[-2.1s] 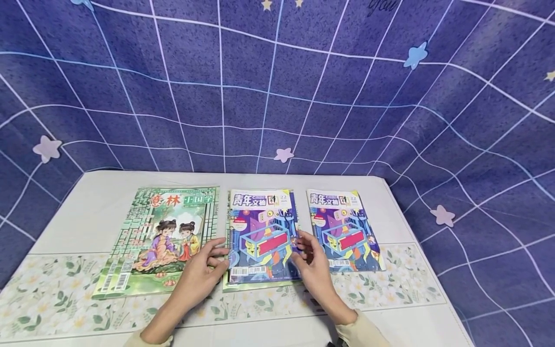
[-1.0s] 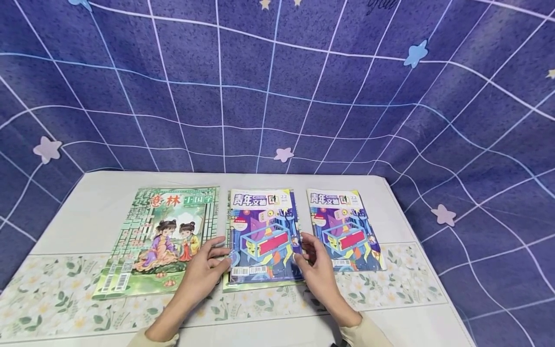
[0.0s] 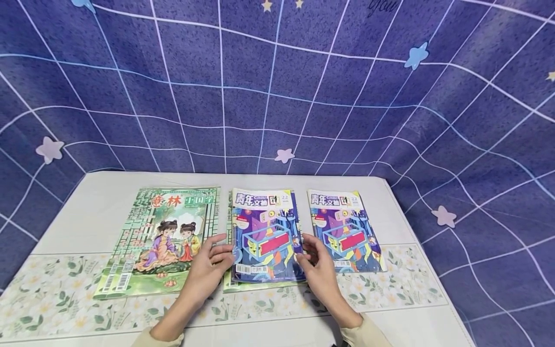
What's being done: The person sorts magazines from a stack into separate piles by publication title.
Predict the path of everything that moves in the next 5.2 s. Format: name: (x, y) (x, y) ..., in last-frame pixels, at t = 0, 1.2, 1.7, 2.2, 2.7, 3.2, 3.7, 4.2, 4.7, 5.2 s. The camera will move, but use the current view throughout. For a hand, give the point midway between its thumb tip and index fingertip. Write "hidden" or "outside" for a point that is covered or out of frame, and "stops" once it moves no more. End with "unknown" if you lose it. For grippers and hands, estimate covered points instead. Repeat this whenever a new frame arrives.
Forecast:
purple illustrated magazine: (266, 234) (264, 231) (264, 232) (264, 234) (264, 234) (267, 233) (271, 231) (276, 231) (283, 229) (293, 224)
left hand: (225, 246) (222, 250) (227, 253) (231, 256) (232, 259) (234, 258) (239, 258) (245, 258) (254, 256) (265, 249)
right hand: (294, 245) (293, 245) (292, 248) (290, 250) (289, 252) (291, 250) (295, 248) (303, 247) (311, 247) (321, 242)

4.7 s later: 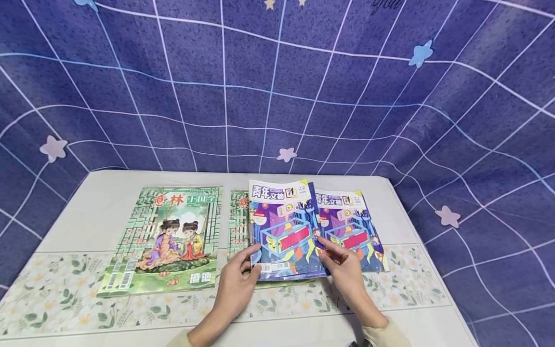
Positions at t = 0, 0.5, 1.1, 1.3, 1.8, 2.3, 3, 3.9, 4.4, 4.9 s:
purple illustrated magazine: (285, 228) (295, 223) (303, 221) (306, 220) (315, 221) (324, 221) (336, 221) (351, 225) (356, 228) (356, 230)
left hand: (256, 255) (267, 249) (274, 247) (277, 247) (286, 249) (294, 248) (309, 246) (322, 249) stops
right hand: (313, 246) (323, 241) (331, 240) (334, 240) (342, 240) (350, 239) (365, 238) (375, 241) stops

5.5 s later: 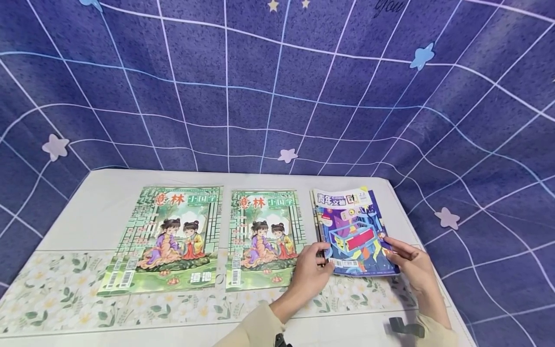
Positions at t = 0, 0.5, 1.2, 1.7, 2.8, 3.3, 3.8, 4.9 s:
left hand: (327, 255) (328, 258) (326, 258) (323, 255) (315, 249) (308, 248) (299, 244) (272, 243)
right hand: (377, 245) (379, 248) (378, 249) (380, 247) (369, 240) (362, 238) (352, 234) (330, 239)

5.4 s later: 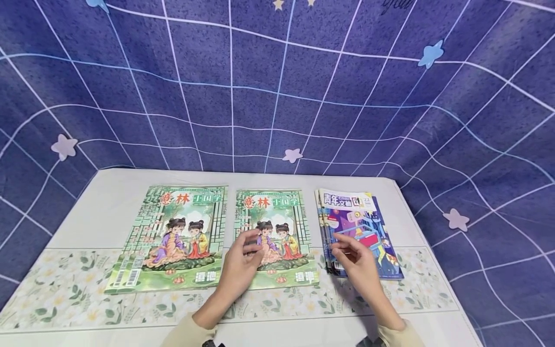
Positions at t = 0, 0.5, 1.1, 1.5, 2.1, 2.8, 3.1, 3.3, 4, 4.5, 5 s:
left hand: (255, 241) (240, 239) (230, 240) (228, 240) (228, 240) (231, 240) (234, 240) (237, 243) (232, 241) (234, 246) (234, 247)
right hand: (327, 243) (321, 242) (311, 244) (307, 245) (306, 247) (304, 248) (304, 248) (304, 248) (304, 249) stops

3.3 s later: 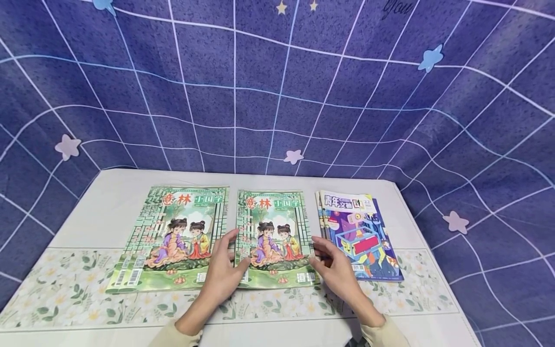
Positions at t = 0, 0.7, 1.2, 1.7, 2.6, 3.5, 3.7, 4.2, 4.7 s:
green magazine with two girls on the cover: (274, 236) (273, 234) (274, 235) (273, 235) (274, 234) (263, 232) (259, 232) (247, 231) (234, 232)
left hand: (238, 244) (234, 241) (235, 246) (235, 248) (236, 248) (222, 247) (218, 247) (204, 247) (190, 249)
right hand: (305, 249) (305, 250) (306, 251) (303, 253) (303, 254) (291, 254) (287, 254) (275, 254) (261, 255)

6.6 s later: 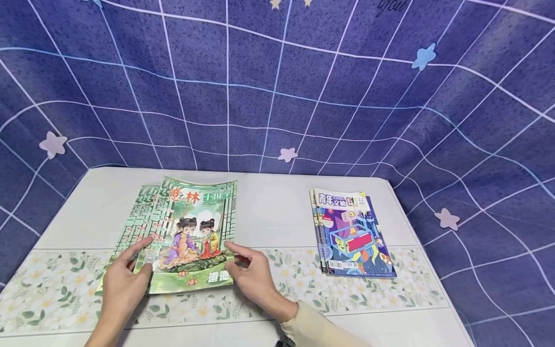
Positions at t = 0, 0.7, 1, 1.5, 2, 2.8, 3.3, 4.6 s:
right hand: (219, 254) (216, 254) (215, 254) (215, 254) (211, 251) (211, 251) (213, 250) (227, 243)

